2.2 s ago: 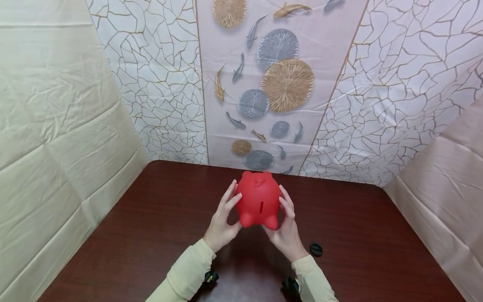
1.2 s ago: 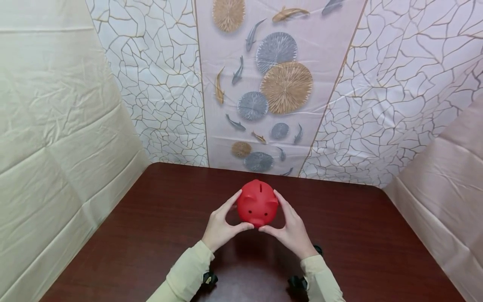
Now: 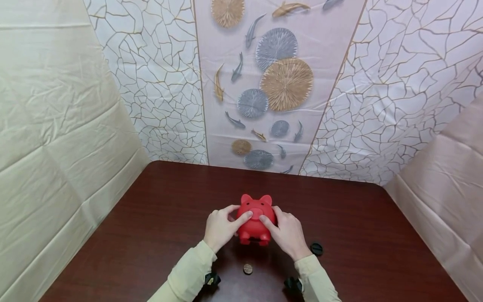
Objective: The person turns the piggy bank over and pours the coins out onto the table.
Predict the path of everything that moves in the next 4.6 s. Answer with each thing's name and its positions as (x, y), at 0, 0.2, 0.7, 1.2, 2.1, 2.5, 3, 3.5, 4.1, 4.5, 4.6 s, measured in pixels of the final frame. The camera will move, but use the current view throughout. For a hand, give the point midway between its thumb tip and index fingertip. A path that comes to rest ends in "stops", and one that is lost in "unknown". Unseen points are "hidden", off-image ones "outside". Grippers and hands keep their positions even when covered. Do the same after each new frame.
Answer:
red piggy bank: (256, 219) (256, 215) (256, 205) (257, 198) (260, 201) (260, 203) (258, 213) (257, 220) (258, 212) (259, 201) (259, 199)

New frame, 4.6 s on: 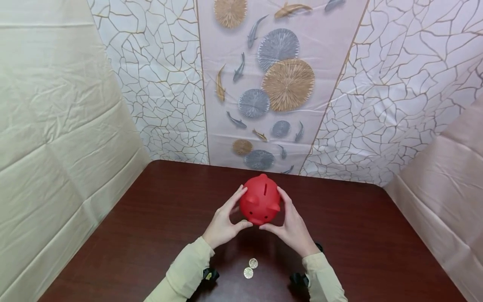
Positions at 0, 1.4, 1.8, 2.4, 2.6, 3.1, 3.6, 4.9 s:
red piggy bank: (260, 199) (261, 200) (262, 205) (259, 214) (258, 220) (259, 215) (263, 205) (266, 195)

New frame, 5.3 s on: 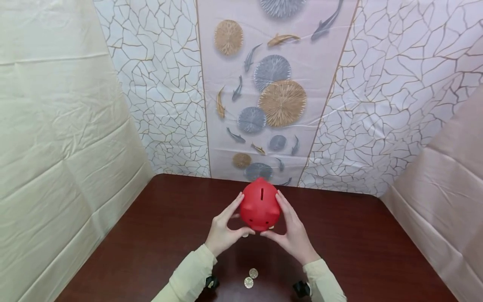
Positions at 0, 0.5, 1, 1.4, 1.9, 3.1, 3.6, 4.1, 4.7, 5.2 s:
red piggy bank: (260, 205) (259, 219) (256, 232) (259, 219) (257, 212) (260, 203) (259, 207) (258, 223) (258, 238) (260, 217)
right hand: (273, 213) (273, 215) (271, 220) (272, 214) (269, 214) (276, 213) (272, 214) (271, 218) (273, 225) (272, 214)

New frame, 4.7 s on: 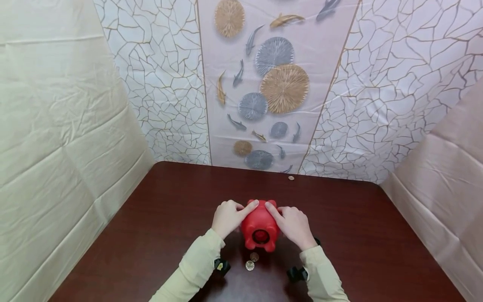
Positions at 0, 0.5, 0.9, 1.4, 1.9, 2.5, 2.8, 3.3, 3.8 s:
red piggy bank: (260, 225) (262, 205) (261, 189) (262, 182) (265, 184) (258, 193) (256, 202) (257, 206) (258, 205)
left hand: (259, 209) (258, 199) (258, 191) (256, 191) (258, 194) (254, 200) (253, 204) (254, 206) unknown
right hand: (274, 212) (273, 202) (273, 194) (275, 193) (276, 195) (268, 201) (267, 205) (267, 210) (270, 205)

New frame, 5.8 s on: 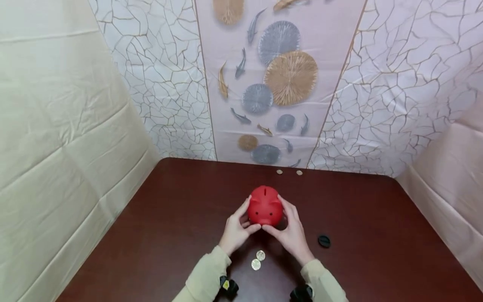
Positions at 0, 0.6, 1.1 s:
red piggy bank: (265, 207) (279, 205) (309, 209)
right hand: (275, 207) (291, 207) (319, 210)

